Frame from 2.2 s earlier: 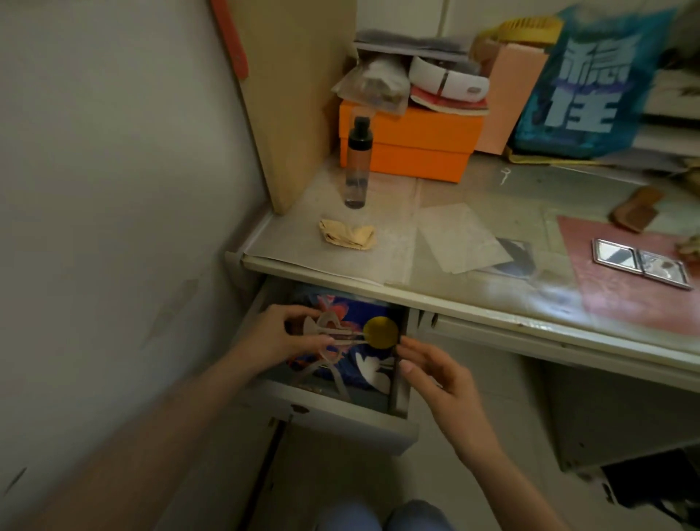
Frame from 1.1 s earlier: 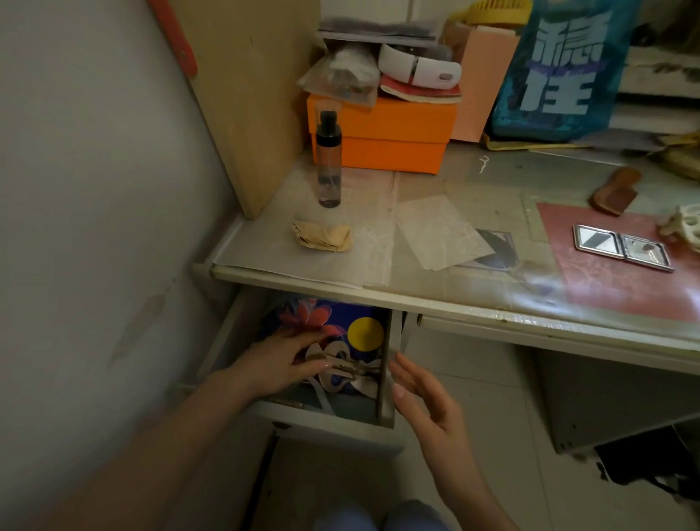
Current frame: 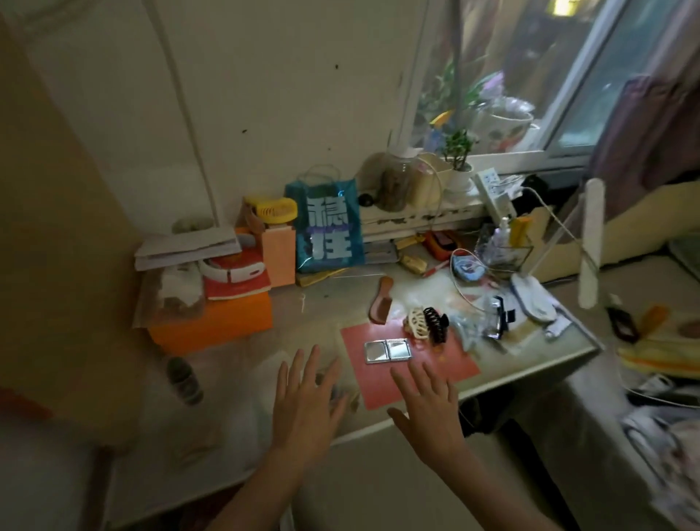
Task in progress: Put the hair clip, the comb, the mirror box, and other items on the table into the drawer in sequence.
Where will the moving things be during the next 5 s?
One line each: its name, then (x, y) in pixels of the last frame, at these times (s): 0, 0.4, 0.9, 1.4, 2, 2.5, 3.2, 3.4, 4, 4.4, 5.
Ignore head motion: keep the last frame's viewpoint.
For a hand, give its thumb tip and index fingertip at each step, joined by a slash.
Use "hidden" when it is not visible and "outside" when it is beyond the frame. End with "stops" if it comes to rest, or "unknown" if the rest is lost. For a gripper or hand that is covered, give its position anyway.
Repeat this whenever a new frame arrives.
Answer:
cream claw hair clip: (418, 323) (418, 323) (418, 323) (418, 323) (418, 320) (428, 288) (434, 275) (425, 287) (293, 409) outside outside
black claw hair clip: (435, 325) (435, 325) (435, 325) (435, 325) (437, 323) (447, 294) (445, 283) (437, 290) (333, 387) (232, 507) outside
left hand: (348, 396)/(336, 376) (415, 356)/(411, 324) (442, 323)/(425, 298) (423, 315)/(407, 299) (412, 306)/(408, 311) (421, 280)/(422, 278) (430, 273)/(423, 268) (422, 284)/(407, 277) (287, 413)/(271, 411) outside outside
right hand: (387, 447)/(395, 383) (456, 389)/(465, 346) (467, 350)/(468, 320) (444, 337)/(448, 314) (443, 326)/(450, 321) (456, 288)/(460, 292) (459, 279)/(452, 278) (454, 285)/(440, 283) (347, 386)/(337, 375) (240, 503)/(235, 484) outside

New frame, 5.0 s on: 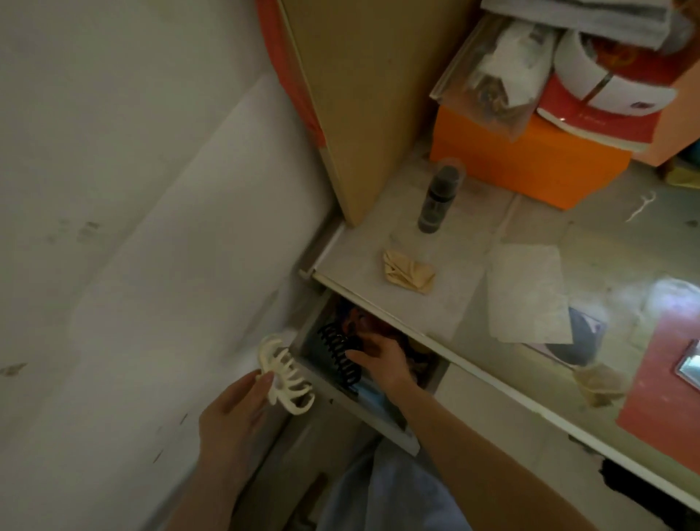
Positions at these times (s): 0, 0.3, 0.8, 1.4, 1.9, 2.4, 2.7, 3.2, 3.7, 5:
cream claw hair clip: (284, 376) (292, 371) (295, 380) (310, 378) (386, 370) (407, 388) stops
black claw hair clip: (340, 351) (333, 356) (336, 362) (345, 343) (341, 339) stops
left hand: (268, 384)/(267, 374) (276, 378)/(277, 371) (279, 383)/(277, 375) (297, 382)/(293, 372) (381, 365)/(373, 353) (400, 387)/(396, 372) (402, 388)/(399, 369) (396, 390)/(394, 364) (527, 446)/(567, 398) outside
right hand: (348, 353)/(356, 333) (341, 353)/(348, 336) (338, 360)/(347, 343) (361, 366)/(371, 343) (436, 429)/(448, 396) (408, 448)/(427, 413) (396, 446)/(420, 413) (404, 440)/(429, 407) (617, 502)/(675, 469) outside

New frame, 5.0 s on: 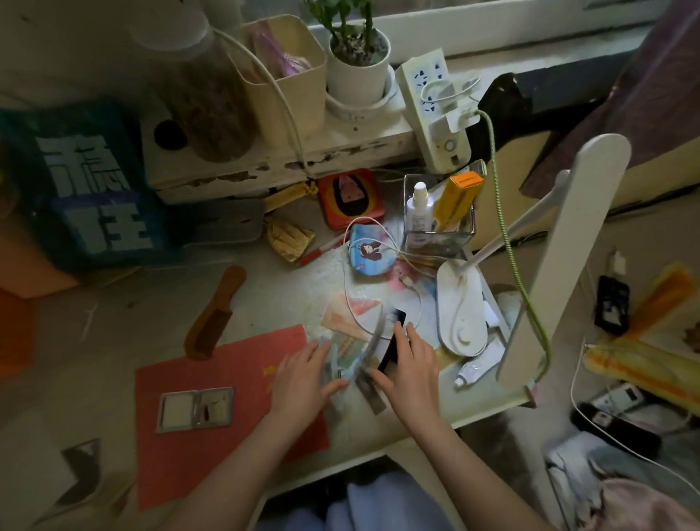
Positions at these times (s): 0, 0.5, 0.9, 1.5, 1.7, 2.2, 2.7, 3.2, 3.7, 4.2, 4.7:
pale blue hair clip: (337, 372) (330, 376) (321, 378) (280, 407) (223, 442) outside outside outside outside outside outside
black and clear hair clip: (385, 344) (386, 345) (379, 352) (337, 380) (284, 413) outside outside outside outside outside outside
left hand: (349, 372)/(328, 328) (350, 383)/(336, 332) (340, 383)/(326, 334) (297, 415)/(267, 361) (238, 453)/(198, 403) outside outside outside outside outside outside
right hand: (366, 368)/(399, 321) (398, 349)/(405, 336) (397, 349)/(396, 349) (347, 367)/(348, 358) (290, 397)/(294, 380) outside outside outside outside outside outside

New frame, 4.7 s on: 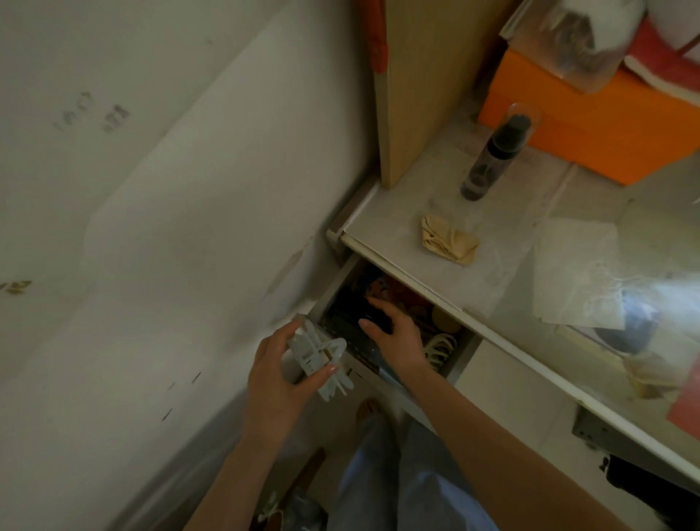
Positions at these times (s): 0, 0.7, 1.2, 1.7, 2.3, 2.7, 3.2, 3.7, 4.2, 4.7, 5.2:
pale blue hair clip: (320, 358) (394, 348) (409, 337) (400, 351) (407, 360) (407, 360) (407, 360) (407, 360) (407, 360) hidden hidden
white drawer with round lock: (388, 334) (388, 334) (388, 334) (388, 334) (388, 334) (388, 334) (393, 356) (393, 349) (405, 315) (415, 298) (422, 285)
left hand: (337, 367)/(307, 321) (414, 378)/(397, 315) (399, 358)/(375, 314) (381, 359)/(359, 326) (362, 360)/(345, 341) (359, 369)/(343, 337) (355, 365)/(344, 325) (363, 360)/(314, 316) (392, 346)/(367, 298) (387, 319)/(377, 284) (393, 315)/(396, 277)
right hand: (360, 319)/(367, 295) (415, 350)/(408, 352) (420, 352)/(418, 348) (410, 380)/(407, 371) (398, 416)/(448, 368) (403, 423)/(461, 389) (409, 422)/(447, 392) (414, 411)/(456, 380) (446, 352)/(476, 337) (407, 359)/(437, 333) (421, 332)/(454, 308)

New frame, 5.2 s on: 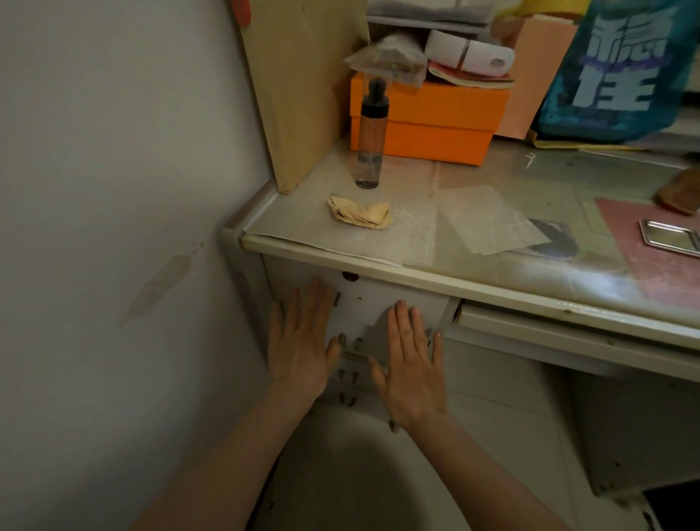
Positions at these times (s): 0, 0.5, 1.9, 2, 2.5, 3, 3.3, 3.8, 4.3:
plain white drawer: (352, 361) (352, 361) (345, 355) (343, 359) (337, 371) (337, 374) (336, 378) (347, 371) (347, 371)
left hand: (334, 351)/(323, 295) (343, 336)/(320, 292) (331, 381)/(326, 395) (328, 390)/(324, 404) (320, 392)/(307, 422) (321, 400)/(318, 392) (319, 414)/(316, 408) (382, 373)/(361, 361) (643, 295)/(602, 265)
right hand: (373, 355)/(397, 310) (379, 348)/(398, 303) (400, 400)/(417, 402) (400, 403)/(423, 395) (403, 414)/(413, 433) (403, 429)/(408, 440) (403, 437)/(410, 448) (469, 406)/(482, 359) (688, 343)/outside

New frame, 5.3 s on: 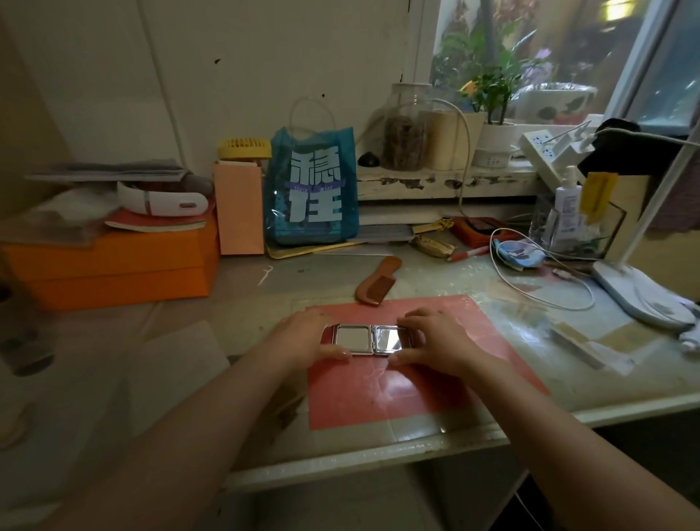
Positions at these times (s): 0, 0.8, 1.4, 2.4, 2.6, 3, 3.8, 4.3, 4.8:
folding compact mirror: (371, 339) (371, 341) (313, 404) outside outside outside outside outside outside
left hand: (353, 354)/(347, 314) (346, 368)/(336, 310) (253, 482)/(245, 366) outside/(133, 528) outside/(221, 507) outside outside outside outside
right hand: (383, 359)/(394, 316) (387, 371)/(400, 323) (336, 464)/(343, 387) outside outside outside outside outside outside

